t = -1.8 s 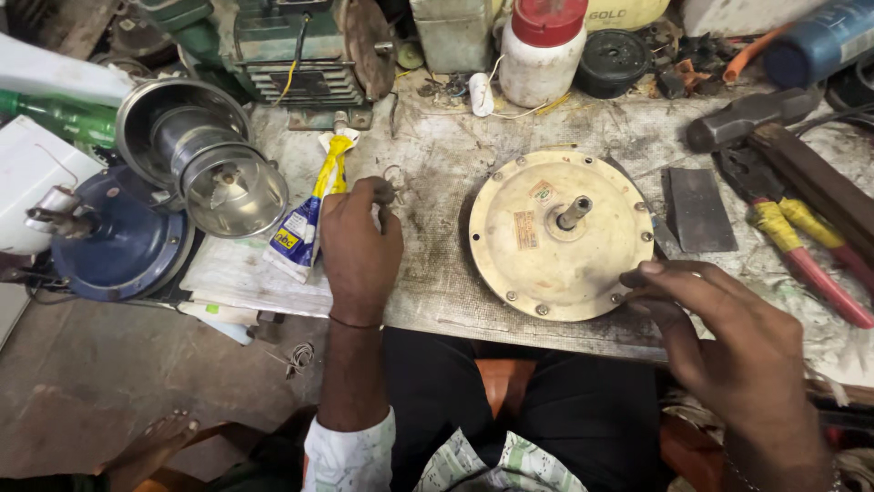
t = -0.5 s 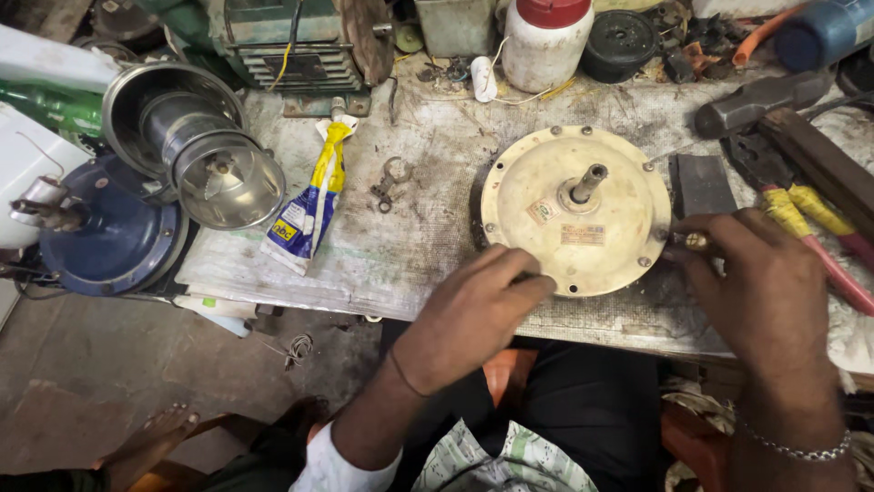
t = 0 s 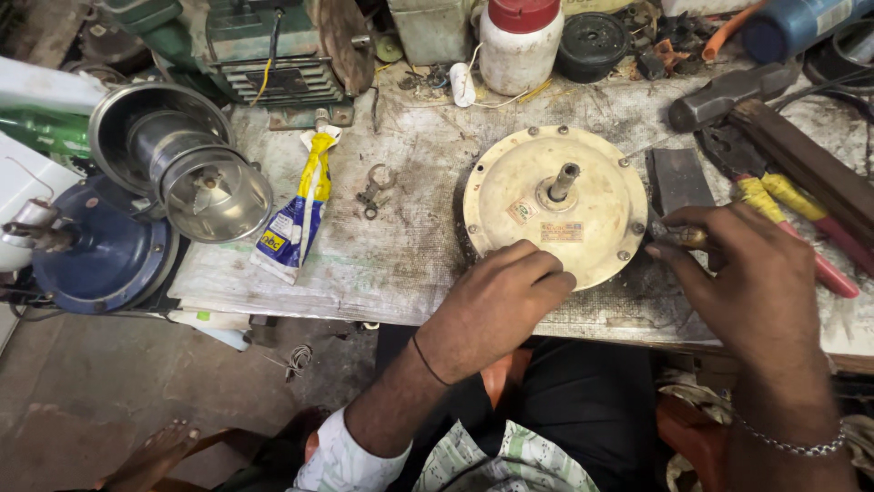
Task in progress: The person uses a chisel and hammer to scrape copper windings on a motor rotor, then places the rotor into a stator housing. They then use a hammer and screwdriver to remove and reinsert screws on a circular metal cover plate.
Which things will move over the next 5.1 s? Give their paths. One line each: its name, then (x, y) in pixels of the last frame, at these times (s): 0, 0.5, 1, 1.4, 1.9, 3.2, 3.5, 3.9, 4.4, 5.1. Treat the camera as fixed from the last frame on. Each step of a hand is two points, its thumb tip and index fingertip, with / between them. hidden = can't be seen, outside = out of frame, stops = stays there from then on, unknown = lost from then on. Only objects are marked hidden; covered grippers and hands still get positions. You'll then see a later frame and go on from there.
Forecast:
small amber-handled screwdriver: (680, 235) (707, 239) (579, 262) (572, 270) (565, 274) (589, 271) (573, 275) (623, 264) (739, 204) (722, 208)
left hand: (548, 301)/(566, 287) (560, 302)/(572, 259) (558, 301)/(555, 243) (555, 301)/(550, 224) (543, 305)/(545, 220) (555, 310)/(552, 307) (555, 306)/(555, 302) (575, 309)/(569, 281) (576, 293)/(563, 278) (463, 224)/(450, 182)
right hand: (656, 255)/(678, 221) (700, 257)/(757, 194) (609, 277)/(656, 231) (589, 295)/(599, 246) (565, 295)/(573, 232) (584, 292)/(598, 238) (585, 295)/(599, 241) (610, 291)/(645, 237) (741, 231)/(763, 222) (793, 206)/(828, 178)

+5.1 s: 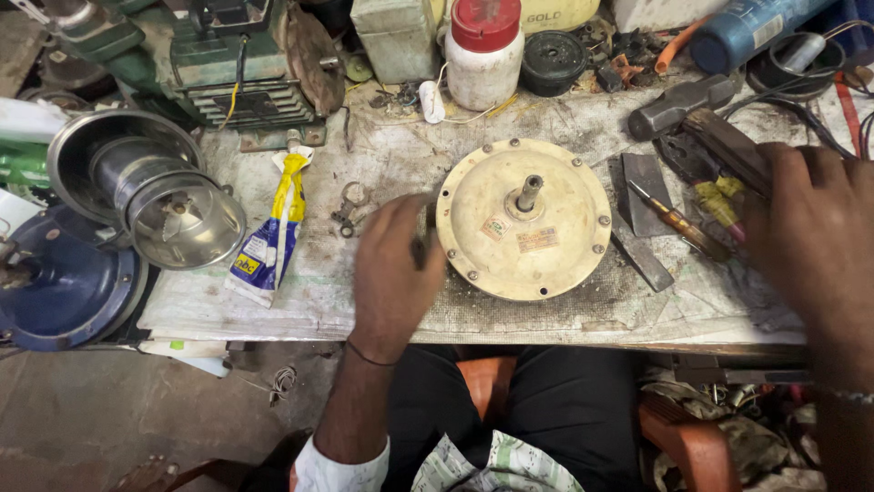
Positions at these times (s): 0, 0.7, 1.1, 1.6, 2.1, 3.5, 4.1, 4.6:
flat dark metal file: (639, 253) (645, 217) (560, 216) (566, 190) (555, 204) (551, 198) (542, 199) (601, 174)
left hand: (440, 237)/(425, 196) (551, 264)/(480, 162) (566, 301)/(501, 164) (563, 283)/(482, 156) (555, 286)/(478, 161) (552, 287)/(473, 166) (548, 286)/(470, 170) (544, 302)/(479, 170)
right hand: (750, 205)/(779, 177) (652, 250)/(672, 225) (600, 283)/(611, 246) (605, 275)/(620, 234) (600, 275)/(604, 214) (608, 260)/(609, 205) (582, 267)/(587, 214) (641, 248)/(651, 207)

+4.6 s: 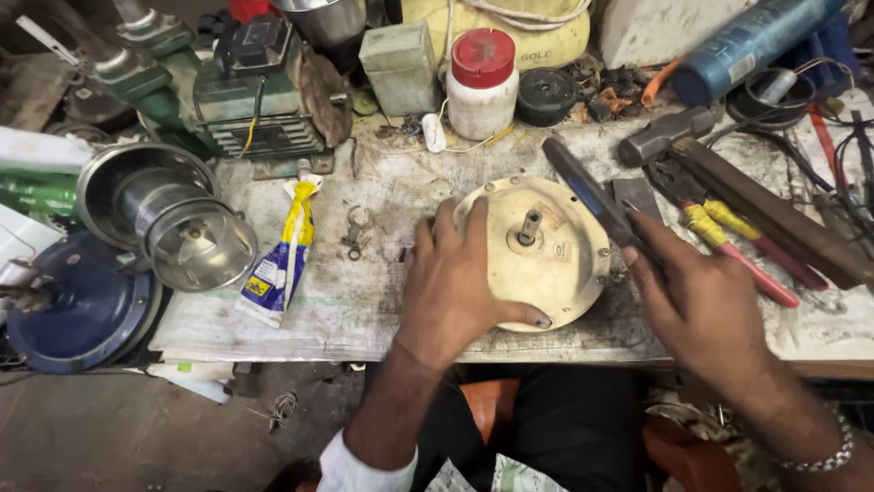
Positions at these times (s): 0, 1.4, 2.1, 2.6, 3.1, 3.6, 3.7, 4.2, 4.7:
small amber-handled screwdriver: (660, 235) (660, 235) (655, 229) (693, 238) (756, 207) (647, 246) (637, 257) (613, 263) (598, 261)
flat dark metal file: (594, 198) (579, 199) (642, 260) (642, 283) stops
small metal screw: (403, 254) hidden hidden hidden (578, 301) (570, 304) (571, 305) hidden hidden
left hand: (545, 321)/(479, 195) (570, 307)/(484, 194) (402, 263)/(399, 254) (553, 324)/(578, 299) (561, 315)/(576, 285) (558, 319)/(570, 256) (558, 319)/(571, 252) (561, 313)/(576, 249) (550, 316)/(568, 248)
right hand: (637, 269)/(645, 229) (628, 273)/(629, 227) (674, 271)/(691, 262) (712, 262)/(732, 245) (761, 231)/(791, 199) (630, 307)/(648, 230) (626, 316)/(641, 240) (613, 324)/(624, 250) (585, 313)/(594, 260)

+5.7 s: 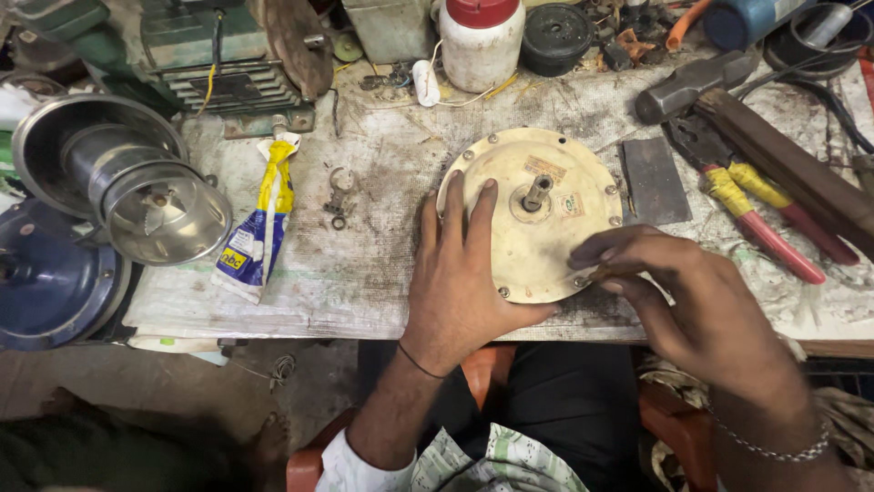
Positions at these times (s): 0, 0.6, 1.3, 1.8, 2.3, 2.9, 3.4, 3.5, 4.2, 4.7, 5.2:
small amber-handled screwdriver: (612, 271) (615, 274) (609, 274) (667, 265) (538, 302) (673, 254) (624, 303) (625, 302) (723, 216) (671, 250) (617, 271)
small metal screw: hidden hidden hidden hidden hidden (450, 215) (454, 222) (449, 220) (511, 293) (549, 297) (553, 294)
left hand: (548, 309)/(487, 181) (558, 303)/(482, 188) (563, 304)/(483, 189) (467, 260)/(418, 197) (349, 216)/(343, 208) (441, 221)/(446, 205) (447, 229)/(448, 224) (448, 232)/(446, 217) (511, 307)/(507, 283) (558, 314)/(546, 294) (559, 313)/(548, 293)
right hand: (609, 296)/(617, 258) (592, 283)/(609, 210) (613, 294)/(608, 246) (652, 273)/(703, 207) (531, 322)/(514, 288) (654, 254)/(657, 225) (588, 312)/(602, 261) (599, 305)/(598, 267) (678, 209)/(694, 181) (657, 265)/(712, 208) (617, 290)/(649, 231)

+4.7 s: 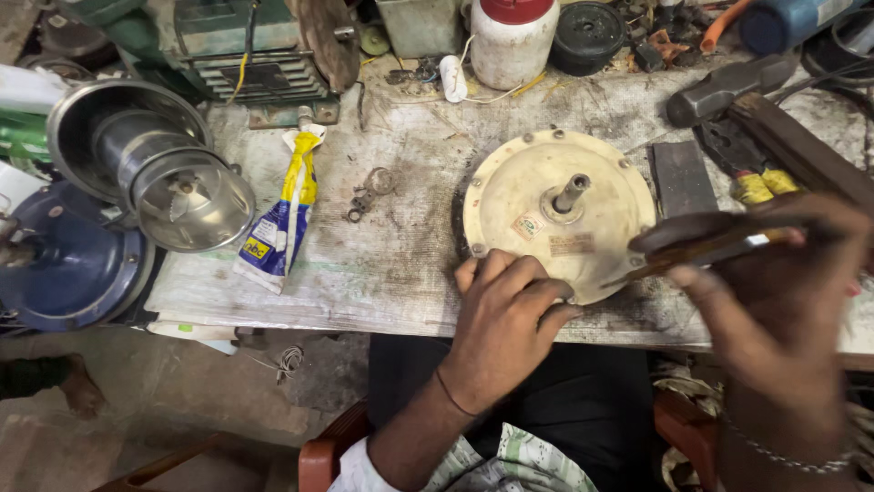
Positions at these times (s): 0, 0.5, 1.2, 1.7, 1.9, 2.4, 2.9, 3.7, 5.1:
cream round fan motor housing: (559, 217) (555, 214) (556, 215) (554, 216) (555, 216) (555, 217) (554, 215) (542, 214) (540, 215)
small amber-handled screwdriver: (699, 256) (654, 273) (621, 296) (604, 299) (604, 305) hidden hidden (731, 207) (689, 193)
small metal screw: (568, 299) (576, 296) hidden hidden hidden hidden hidden hidden (622, 280)
left hand: (576, 316)/(564, 296) (577, 316)/(567, 295) (567, 313)/(570, 296) (563, 312)/(572, 295) (566, 313)/(572, 295) (565, 314)/(567, 298) (563, 313)/(561, 299) (559, 306)/(558, 296) (549, 305)/(551, 293)
right hand: (684, 270)/(746, 214) (639, 295)/(677, 236) (597, 319)/(607, 263) (583, 311)/(589, 252) (594, 316)/(602, 261) (598, 311)/(588, 271) (597, 313)/(586, 279) (691, 223)/(722, 218) (853, 186)/(841, 172)

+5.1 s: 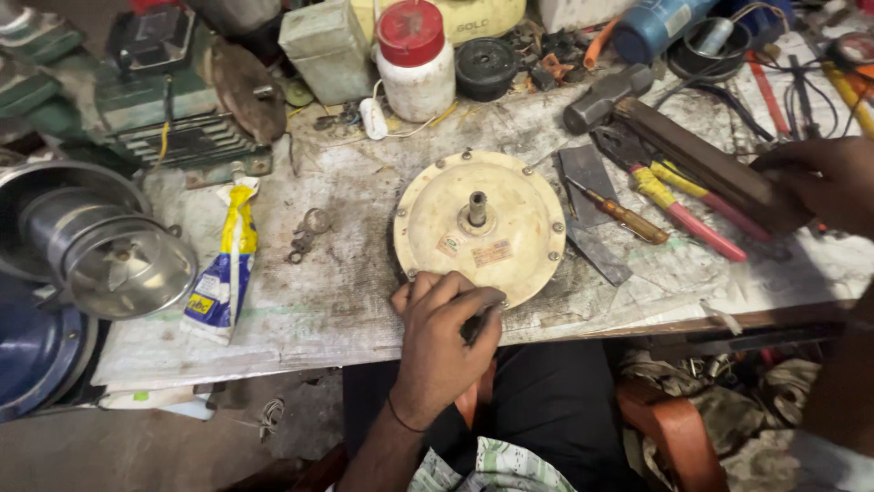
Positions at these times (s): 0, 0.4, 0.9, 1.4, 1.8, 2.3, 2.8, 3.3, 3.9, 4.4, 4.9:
large green-handled screwdriver: hidden (716, 134) (689, 183) (599, 233) (584, 248) (588, 264) (643, 234) (657, 212) (580, 241) (572, 245) (586, 246)
left hand: (499, 313)/(499, 302) (505, 312)/(503, 299) (550, 294)/(537, 251) (546, 295)/(528, 232) (515, 224)/(428, 135) (515, 222)/(443, 156) (515, 230)/(431, 169) (524, 320)/(502, 264) (539, 302)/(521, 288) (530, 301)/(517, 287) (513, 225)/(457, 143)
right hand: (751, 164)/(740, 153) (708, 170)/(707, 155) (670, 200)/(674, 155) (617, 244)/(614, 173) (592, 275)/(580, 209) (686, 220)/(649, 258) (707, 214)/(681, 205) (643, 229)/(677, 192) (563, 257)/(612, 168) (573, 265)/(596, 187) (607, 235)/(579, 262)

